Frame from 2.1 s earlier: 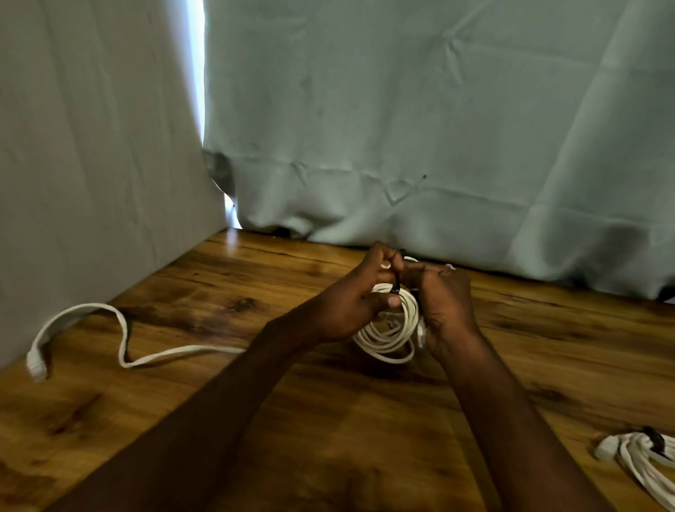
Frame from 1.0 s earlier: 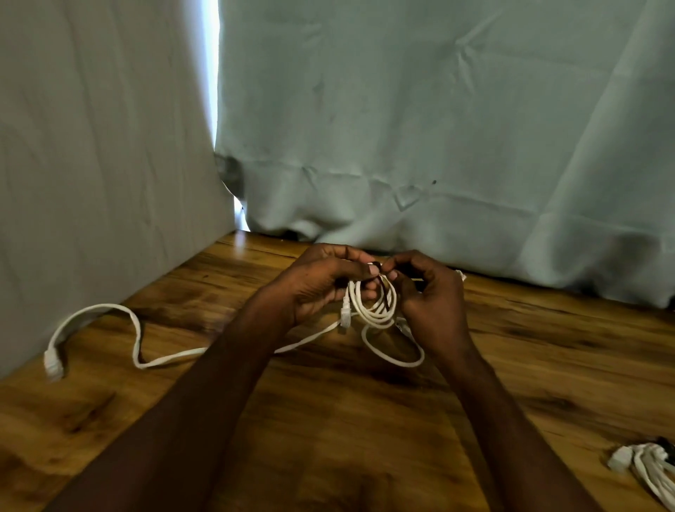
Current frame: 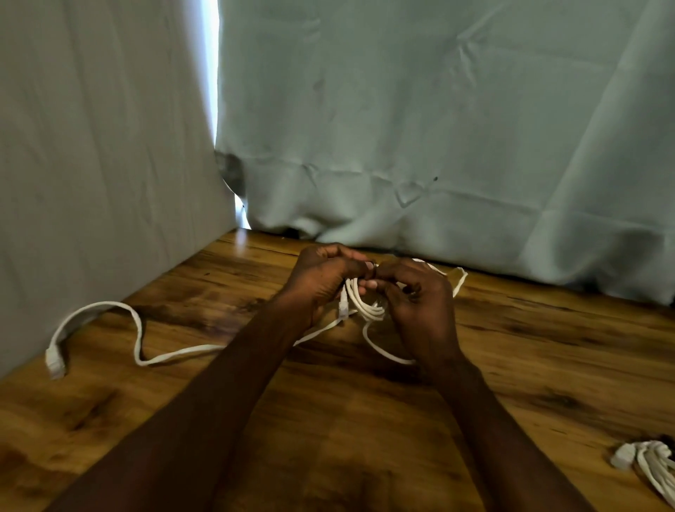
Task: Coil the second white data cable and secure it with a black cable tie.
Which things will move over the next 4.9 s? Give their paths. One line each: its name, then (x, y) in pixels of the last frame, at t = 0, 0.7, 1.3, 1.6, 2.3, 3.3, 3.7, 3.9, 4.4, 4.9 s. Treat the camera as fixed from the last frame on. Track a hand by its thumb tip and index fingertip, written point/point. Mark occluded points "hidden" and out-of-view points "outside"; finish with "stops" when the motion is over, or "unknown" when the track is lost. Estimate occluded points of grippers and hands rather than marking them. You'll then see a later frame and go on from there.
round white data cable: (362, 299) (389, 311) (398, 303) (372, 290) (355, 303) (366, 296) (364, 294) (364, 296) (371, 297) (371, 297)
black cable tie: (384, 273) (394, 283) (398, 276) (366, 262) (361, 281) (375, 269) (375, 269) (379, 271) (385, 272) (385, 271)
left hand: (369, 270)/(366, 266) (390, 267)/(388, 258) (389, 276)/(402, 268) (368, 272)/(371, 268) (360, 279)/(373, 285) (373, 275)/(382, 280) (372, 274)/(377, 276) (376, 276)/(379, 277) stops
right hand: (375, 281)/(370, 274) (399, 271)/(399, 265) (398, 287)/(384, 279) (379, 266)/(387, 262) (374, 286)/(364, 278) (380, 274)/(381, 270) (381, 272)/(381, 267) (379, 279)/(387, 277) (389, 279)/(395, 278) (395, 278)/(398, 271)

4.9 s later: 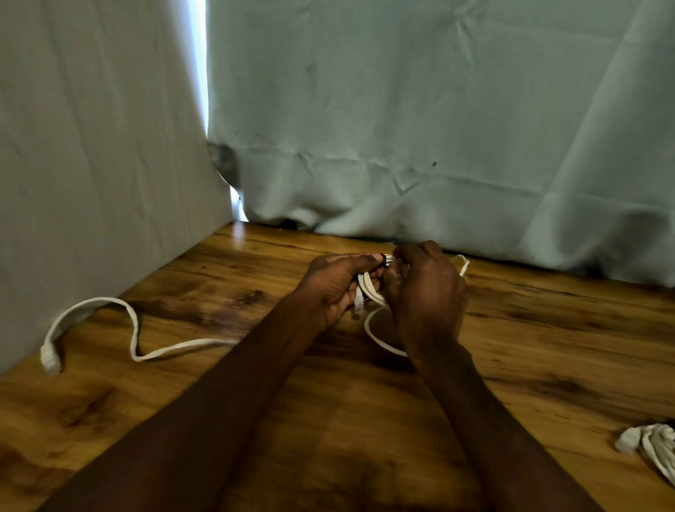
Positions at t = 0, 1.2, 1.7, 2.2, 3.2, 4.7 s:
round white data cable: (370, 286) (369, 289) (370, 292) (370, 289) (385, 287) (391, 287)
right hand: (393, 267)/(397, 259) (393, 270)/(392, 270) (390, 279)/(392, 277) (389, 273)/(390, 263) (390, 265)/(393, 259) (394, 271)/(391, 255)

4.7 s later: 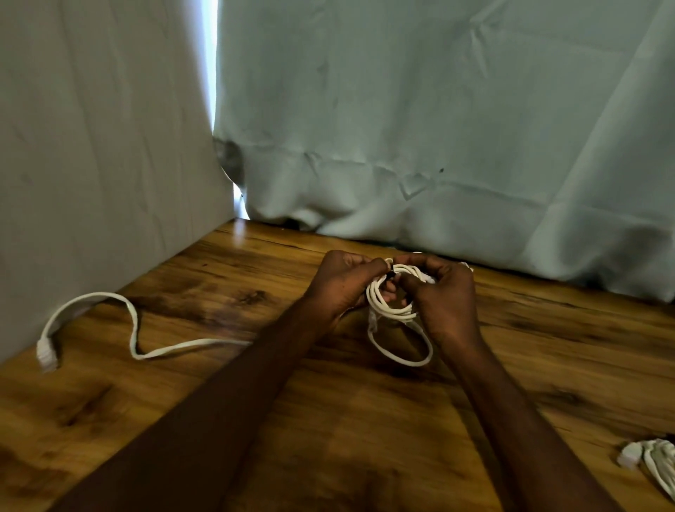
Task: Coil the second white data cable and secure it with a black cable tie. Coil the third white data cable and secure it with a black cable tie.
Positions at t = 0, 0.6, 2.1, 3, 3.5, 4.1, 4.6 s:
round white data cable: (395, 292) (396, 289) (388, 274) (457, 283) outside outside hidden
black cable tie: (390, 271) (390, 267) (385, 246) (466, 251) outside hidden hidden
left hand: (386, 269)/(386, 281) (386, 263)/(397, 280) (376, 250)/(386, 250) (431, 276)/(436, 266) outside outside outside
right hand: (399, 276)/(397, 260) (398, 270)/(401, 257) (403, 260)/(405, 240) (477, 287)/(477, 277) outside outside outside

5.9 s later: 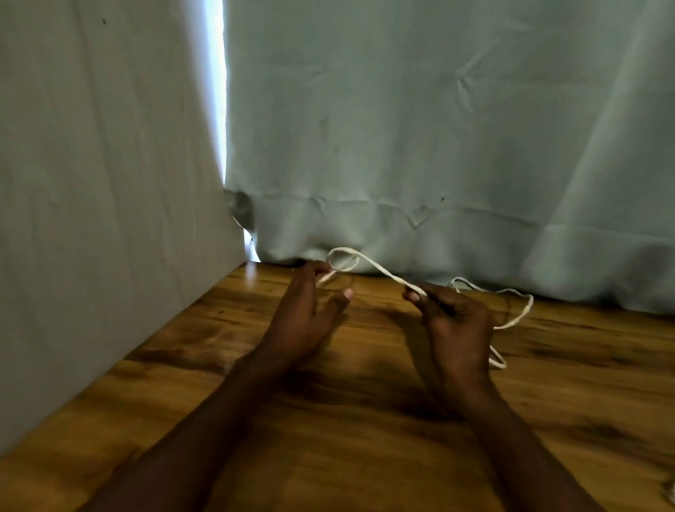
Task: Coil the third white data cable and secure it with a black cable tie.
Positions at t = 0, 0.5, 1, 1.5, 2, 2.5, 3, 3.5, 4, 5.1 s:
flat white data cable: (417, 289) (393, 288) (370, 296) (412, 271) (454, 354) (478, 333) (430, 325) (416, 318) (371, 286) (353, 313)
left hand: (345, 289)/(332, 270) (295, 283)/(281, 275) (322, 310)/(322, 297) (353, 278)/(353, 305) (332, 270)/(339, 302) (363, 297)/(370, 320) (305, 274)/(298, 265) (301, 257)/(330, 261) (346, 281)/(358, 326) (346, 281)/(344, 327)
right hand: (414, 294)/(411, 283) (419, 311)/(397, 267) (375, 298)/(366, 292) (427, 275)/(420, 280) (314, 351)/(328, 352) (382, 282)/(381, 286) (342, 326)/(353, 346) (313, 355)/(327, 358) (380, 281)/(385, 291) (356, 299)/(365, 305)

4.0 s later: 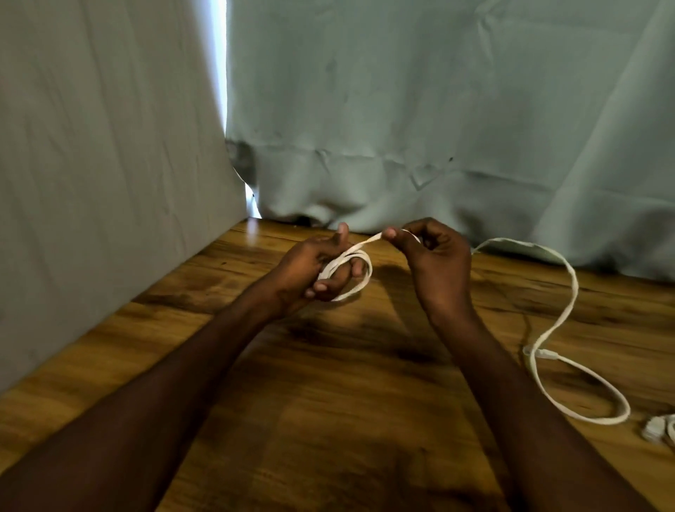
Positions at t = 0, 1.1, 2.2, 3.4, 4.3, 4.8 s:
flat white data cable: (374, 241) (355, 266) (325, 291) (365, 275) (351, 259) (271, 227)
left hand: (351, 231)/(362, 276) (351, 232)/(348, 277) (327, 209)/(331, 244) (364, 223)/(365, 257) (340, 235)/(338, 234) (259, 203)/(270, 202)
right hand: (385, 233)/(390, 243) (361, 250)/(369, 256) (310, 293)/(302, 288) (377, 218)/(359, 255) (379, 245)/(371, 246) (323, 298)/(312, 287)

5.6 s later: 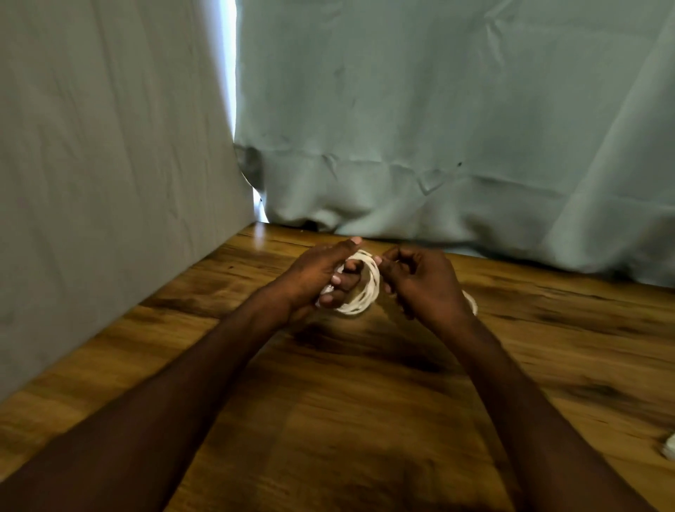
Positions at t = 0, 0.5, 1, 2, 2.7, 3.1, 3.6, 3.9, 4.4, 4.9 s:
flat white data cable: (355, 283) (303, 243) (352, 298) (378, 268) (363, 271) (360, 276) (377, 274) (410, 273) (443, 274) (598, 328)
left hand: (359, 238)/(357, 268) (272, 204)/(302, 218) (357, 232)/(359, 288) (371, 255)/(380, 258) (352, 245)/(341, 246) (356, 247)/(345, 249) (377, 245)/(384, 256) (414, 239)/(408, 248) (445, 246)/(426, 253) (597, 285)/(575, 289)
right hand: (376, 256)/(381, 272) (324, 301)/(322, 300) (356, 259)/(361, 262) (401, 249)/(389, 242) (387, 253)/(379, 245) (383, 244)/(369, 262) (400, 240)/(382, 259) (432, 234)/(420, 259) (473, 237)/(456, 246) outside/(660, 295)

